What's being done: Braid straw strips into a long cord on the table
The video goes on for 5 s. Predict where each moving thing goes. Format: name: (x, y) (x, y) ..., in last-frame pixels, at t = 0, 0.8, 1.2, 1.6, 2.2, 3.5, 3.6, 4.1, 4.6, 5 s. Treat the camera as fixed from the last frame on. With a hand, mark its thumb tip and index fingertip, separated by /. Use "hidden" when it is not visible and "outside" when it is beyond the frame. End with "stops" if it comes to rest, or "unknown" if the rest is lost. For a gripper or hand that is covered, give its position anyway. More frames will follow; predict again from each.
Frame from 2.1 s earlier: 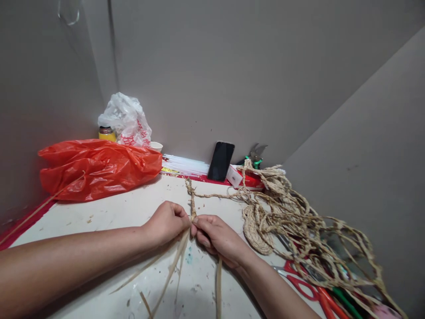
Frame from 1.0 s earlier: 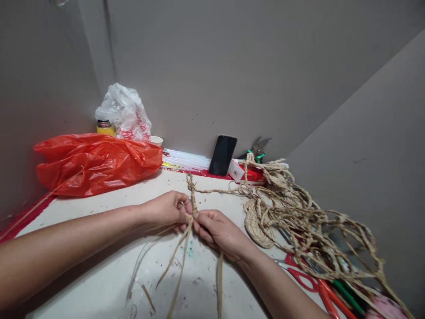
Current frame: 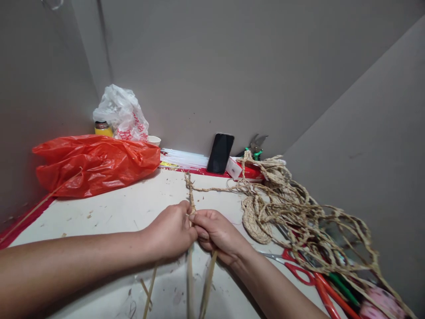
left hand: (191, 228)/(193, 222) (192, 216)/(192, 227) (192, 214)/(190, 220) (199, 217)/(187, 221) (190, 219)/(185, 223) (191, 218)/(185, 221) (189, 217)/(185, 224) (191, 238)/(196, 237) (189, 219)/(189, 230) (191, 221)/(188, 234)
right hand: (188, 214)/(199, 229) (189, 215)/(193, 229) (191, 219)/(196, 231) (192, 218)/(200, 232) (198, 220)/(207, 234) (188, 212)/(200, 231) (188, 212)/(198, 230) (185, 217)/(194, 234) (187, 219)/(188, 229) (189, 225)/(193, 237)

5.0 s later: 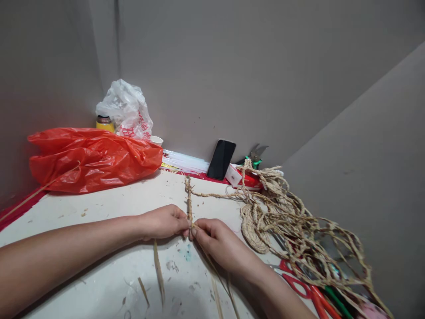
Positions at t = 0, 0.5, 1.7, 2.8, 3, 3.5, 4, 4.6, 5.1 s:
left hand: (193, 226)/(188, 239) (189, 227)/(186, 237) (187, 231)/(185, 239) (193, 226)/(190, 237) (192, 225)/(191, 241) (191, 230)/(187, 239) (194, 236)/(190, 238) (193, 234)/(192, 243) (198, 246)/(198, 245)
right hand: (190, 229)/(193, 243) (194, 231)/(200, 252) (188, 223)/(202, 241) (188, 225)/(191, 239) (189, 229)/(192, 242) (194, 233)/(204, 252) (190, 266)/(205, 285) (189, 225)/(201, 244) (185, 227)/(199, 253)

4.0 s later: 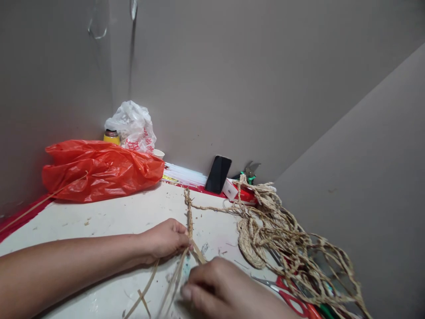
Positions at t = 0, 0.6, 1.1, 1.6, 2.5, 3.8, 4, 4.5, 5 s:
left hand: (195, 247)/(190, 249) (193, 246)/(192, 254) (198, 258)/(198, 257) (186, 234)/(192, 230) (191, 247)/(187, 257) (191, 250)/(189, 256) (195, 251)/(195, 261) (190, 244)/(192, 243) (193, 244)/(192, 257)
right hand: (190, 277)/(205, 297) (190, 236)/(201, 255) (186, 237)/(199, 264) (189, 241)/(193, 252) (196, 250)/(202, 270) (191, 240)/(203, 257) (189, 238)/(197, 255) (190, 245)/(196, 254) (191, 250)/(194, 262)

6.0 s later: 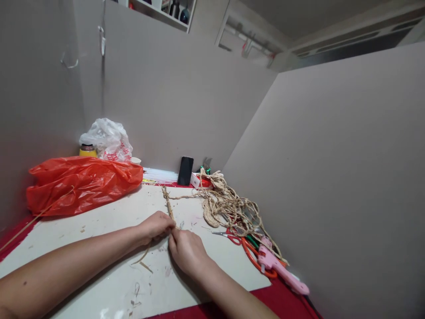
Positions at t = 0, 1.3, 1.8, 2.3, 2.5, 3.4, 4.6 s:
single thin straw strip: (41, 214) (41, 214) (31, 224) (20, 236) (15, 242) (64, 255) (150, 219)
left hand: (175, 227)/(170, 229) (174, 228)/(171, 235) (118, 190)/(113, 195) unknown
right hand: (174, 238)/(171, 246) (176, 221)/(182, 231) (175, 223)/(176, 235) (174, 226)/(175, 237) (173, 225)/(174, 237) stops

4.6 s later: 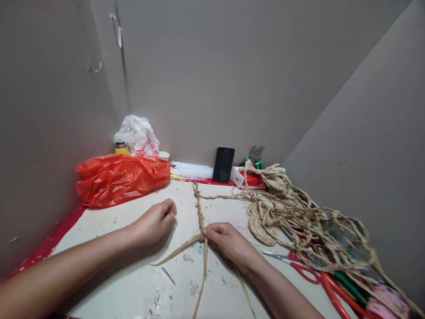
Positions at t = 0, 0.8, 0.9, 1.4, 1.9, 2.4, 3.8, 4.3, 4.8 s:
single thin straw strip: (174, 218) (163, 217) (165, 218) (168, 267) (170, 266) (171, 259) hidden hidden hidden
left hand: (172, 216)/(175, 218) (159, 218)/(160, 219) (161, 217)/(161, 220) (202, 231)/(198, 236) (197, 233)/(193, 235) (196, 235)/(196, 235) (204, 246)/(203, 216) (201, 232)/(204, 242) (204, 232)/(204, 248)
right hand: (200, 228)/(202, 242) (200, 228)/(202, 242) (201, 228)/(201, 242) (201, 228)/(206, 243) (199, 228)/(208, 242) (199, 230)/(206, 244) (198, 227)/(198, 232) (196, 228)/(200, 236) (201, 229)/(203, 222)

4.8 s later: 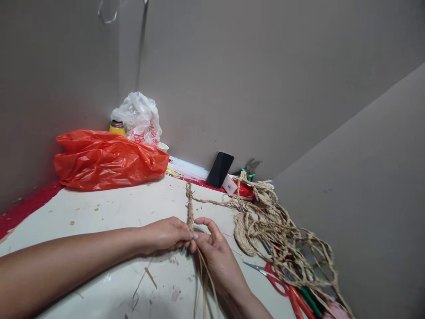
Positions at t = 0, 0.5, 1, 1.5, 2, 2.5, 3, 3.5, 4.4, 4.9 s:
left hand: (198, 237)/(195, 253) (195, 238)/(197, 253) (196, 240)/(195, 252) (191, 238)/(185, 246) (191, 242)/(186, 250) (191, 247)/(185, 252) (203, 245)/(197, 253) unknown
right hand: (194, 232)/(196, 225) (197, 227)/(193, 225) (193, 234)/(192, 217) (195, 239)/(191, 220) (198, 246)/(204, 267) (189, 263)/(186, 276) (201, 233)/(196, 242) (191, 238)/(200, 259) (191, 237)/(196, 249) (191, 243)/(193, 256)

